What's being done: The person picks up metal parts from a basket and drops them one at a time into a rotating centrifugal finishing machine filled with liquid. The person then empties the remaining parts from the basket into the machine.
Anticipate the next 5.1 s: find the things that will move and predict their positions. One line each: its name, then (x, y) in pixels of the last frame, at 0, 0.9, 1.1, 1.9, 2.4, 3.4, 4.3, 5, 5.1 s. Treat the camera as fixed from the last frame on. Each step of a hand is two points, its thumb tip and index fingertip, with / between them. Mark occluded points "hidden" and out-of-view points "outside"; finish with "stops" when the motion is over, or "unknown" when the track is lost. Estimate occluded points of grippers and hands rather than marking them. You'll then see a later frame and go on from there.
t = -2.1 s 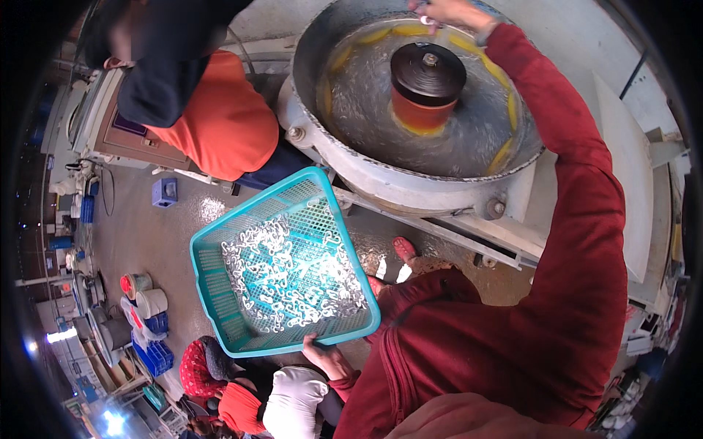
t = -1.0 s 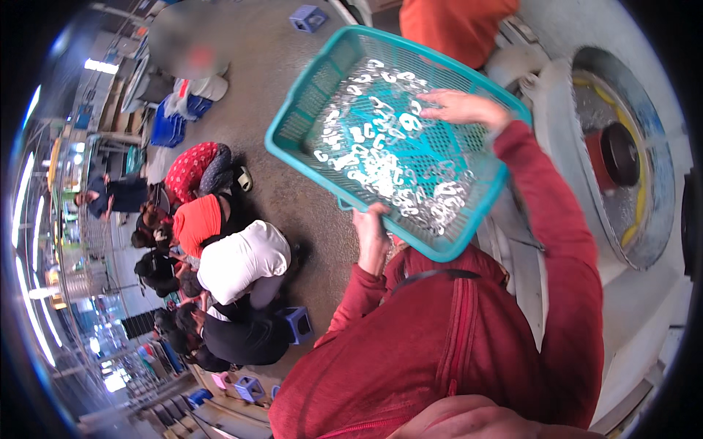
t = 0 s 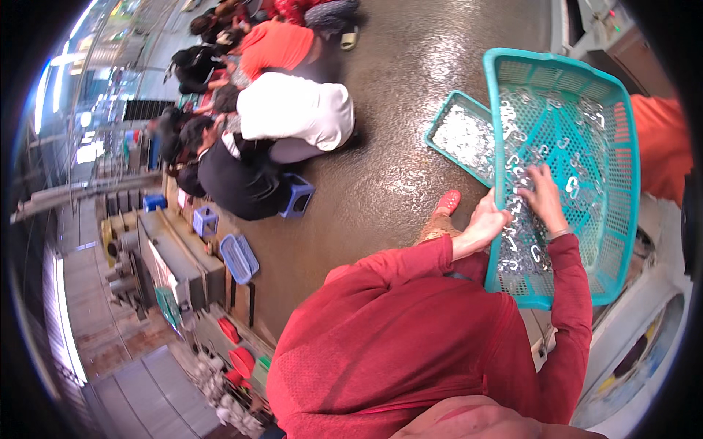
teal plastic basket: (558, 178) (566, 178) (566, 177) (577, 186) (554, 190) (554, 172) (552, 178) stops
handful of silver metal hooks: (527, 189) (647, 381) hidden hidden hidden hidden hidden hidden hidden
handful of silver metal hooks: hidden hidden hidden hidden hidden (546, 221) (623, 374) hidden hidden
left hand: (507, 219)/(508, 190) (488, 192)/(492, 180) (486, 194)/(487, 185) (502, 207)/(497, 202) (497, 219)/(496, 204) (500, 223)/(492, 183) (473, 188)/(475, 181) (484, 203)/(481, 200) (484, 203)/(482, 199)

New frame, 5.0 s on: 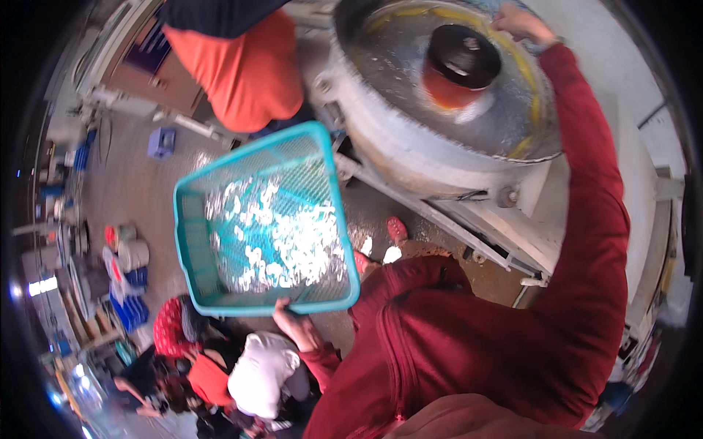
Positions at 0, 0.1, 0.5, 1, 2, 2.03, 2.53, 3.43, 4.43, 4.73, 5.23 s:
teal plastic basket: (269, 225) (266, 228) (263, 248) (266, 262) (256, 254) (257, 254) (266, 244) (282, 241) (278, 257) (274, 261) (277, 277)
handful of silver metal hooks: hidden hidden hidden hidden (257, 243) (254, 226) (512, 129) (542, 51) hidden hidden hidden
left hand: (285, 298)/(284, 301) (287, 297)/(284, 299) (299, 296)/(287, 292) (299, 310)/(290, 305) (294, 291)/(275, 284) (294, 290)/(275, 283) (284, 306)/(278, 300) (296, 313)/(293, 303) (305, 310)/(301, 310) (307, 305)/(295, 304) (312, 311)/(297, 306)
right hand: (499, 35)/(493, 23) (474, 30)/(461, 16) (256, 218)/(245, 196) (275, 291)/(262, 285) (265, 241)/(246, 231) (262, 233)/(243, 220) (528, 146)/(501, 96) (543, 38)/(538, 36) (436, 62)/(418, 46) (321, 117)/(299, 109) (325, 292)/(301, 277)

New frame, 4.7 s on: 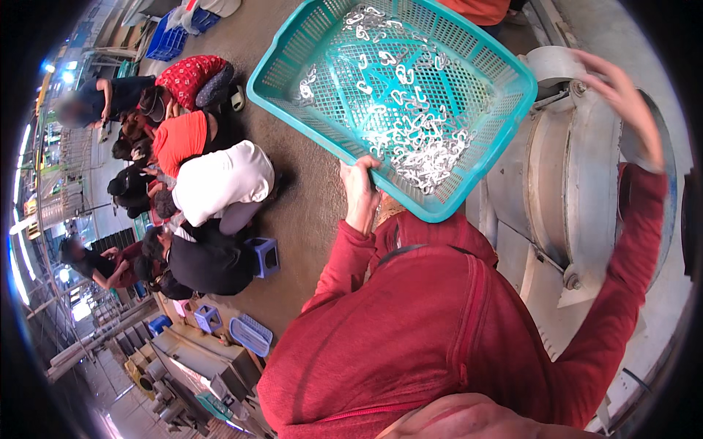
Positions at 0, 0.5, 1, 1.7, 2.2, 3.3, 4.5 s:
teal plastic basket: (393, 97) (377, 110) (393, 92) (412, 80) (409, 76) (413, 84) (398, 79)
handful of silver metal hooks: hidden hidden (394, 154) (563, 97) (648, 129) hidden hidden
left hand: (373, 162)/(361, 149) (371, 172)/(359, 153) (364, 168)/(357, 156) (360, 137)/(360, 133) (357, 140)/(355, 138) (367, 142)/(361, 138) (398, 146)/(374, 128)
right hand: (588, 79)/(575, 53) (391, 170)/(384, 136) (393, 173)/(391, 150) (555, 81)/(564, 77) (650, 121)/(652, 115) (638, 243)/(644, 221) (430, 148)/(433, 140)

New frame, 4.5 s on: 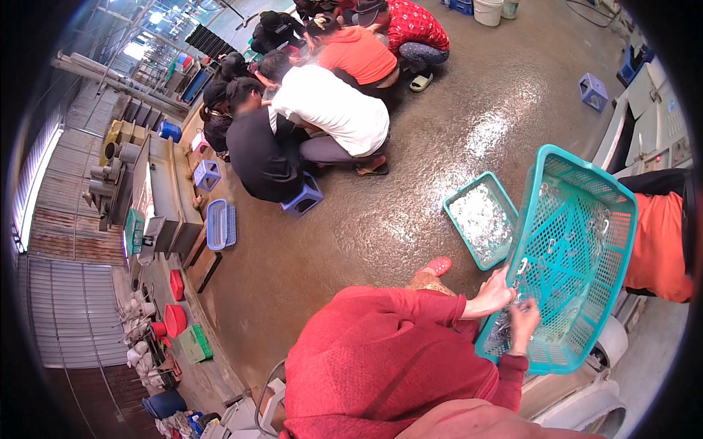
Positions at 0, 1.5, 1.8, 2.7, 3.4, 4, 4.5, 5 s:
teal plastic basket: (562, 258) (558, 251) (553, 250) (558, 260) (569, 260) (568, 251) (567, 262) (573, 280)
handful of silver metal hooks: (521, 304) (643, 375) hidden hidden hidden hidden hidden hidden
handful of silver metal hooks: hidden hidden hidden hidden (616, 222) (566, 258) (606, 280) hidden
left hand: (511, 293)/(510, 260) (512, 272)/(514, 251) (500, 267)/(502, 260) (500, 271)/(505, 262) (511, 291)/(518, 272) (507, 284)/(514, 254) (512, 284)/(515, 271) (504, 273)/(514, 258)

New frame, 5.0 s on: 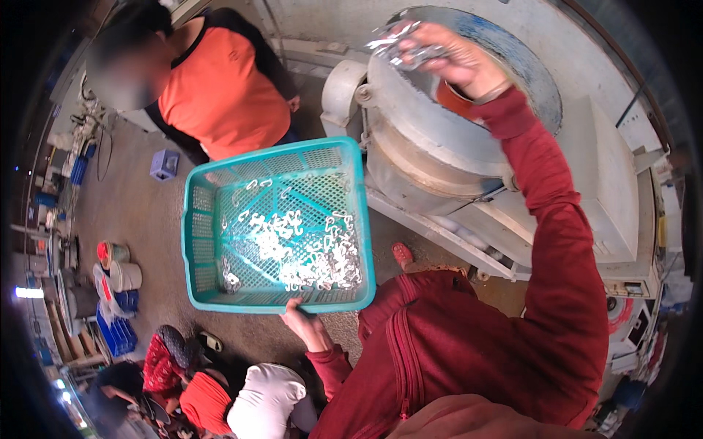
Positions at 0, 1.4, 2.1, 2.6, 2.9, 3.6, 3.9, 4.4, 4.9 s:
teal plastic basket: (280, 228) (277, 240) (284, 272) (306, 251) (314, 231) (312, 226) (315, 226) (318, 225) (320, 236)
handful of silver metal hooks: hidden hidden hidden (358, 258) (345, 236) (448, 70) (468, 54) hidden hidden
left hand: (298, 300)/(287, 293) (315, 284)/(301, 281) (323, 307)/(308, 307) (328, 300)/(317, 299) (330, 295)/(317, 292) (323, 298)/(317, 295) (327, 302)/(323, 299) (324, 296)/(319, 287) (332, 288)/(319, 285)
right hand: (419, 42)/(398, 39) (369, 84)/(346, 81) (361, 278)/(333, 284) (371, 264)/(361, 260) (354, 252)/(342, 246) (444, 60)/(440, 61) (471, 43)/(467, 46) (538, 91)/(540, 87) (481, 119)/(464, 101)

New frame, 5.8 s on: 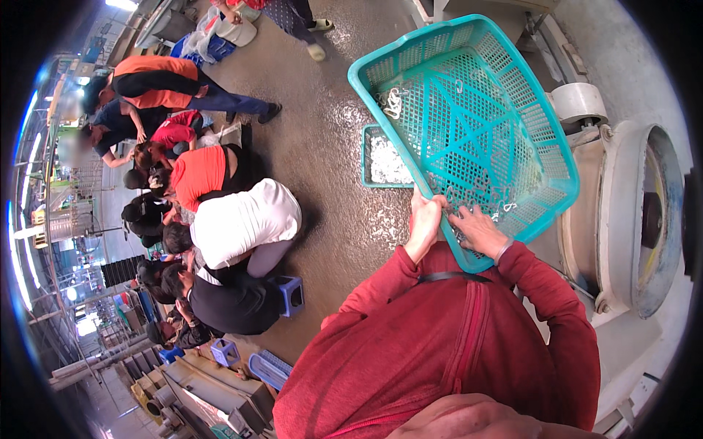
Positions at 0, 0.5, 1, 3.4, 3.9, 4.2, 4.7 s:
teal plastic basket: (466, 137) (450, 121) (393, 119) (413, 130) (442, 111) stops
handful of silver metal hooks: (461, 209) (482, 193) hidden hidden hidden hidden hidden
handful of silver metal hooks: hidden hidden hidden hidden (437, 177) (503, 154) (660, 142)
left hand: (439, 201)/(434, 183) (442, 188)/(420, 166) (409, 186)/(381, 168) (400, 196)/(384, 180) (386, 182)/(379, 160) (375, 174)/(370, 152) (377, 181)/(373, 165)
right hand: (466, 243)/(453, 221) (486, 180)/(481, 179) (463, 158)/(465, 166) (422, 200)/(426, 172) (428, 196)/(431, 181) (495, 156)/(489, 131) (669, 144)/(666, 131)

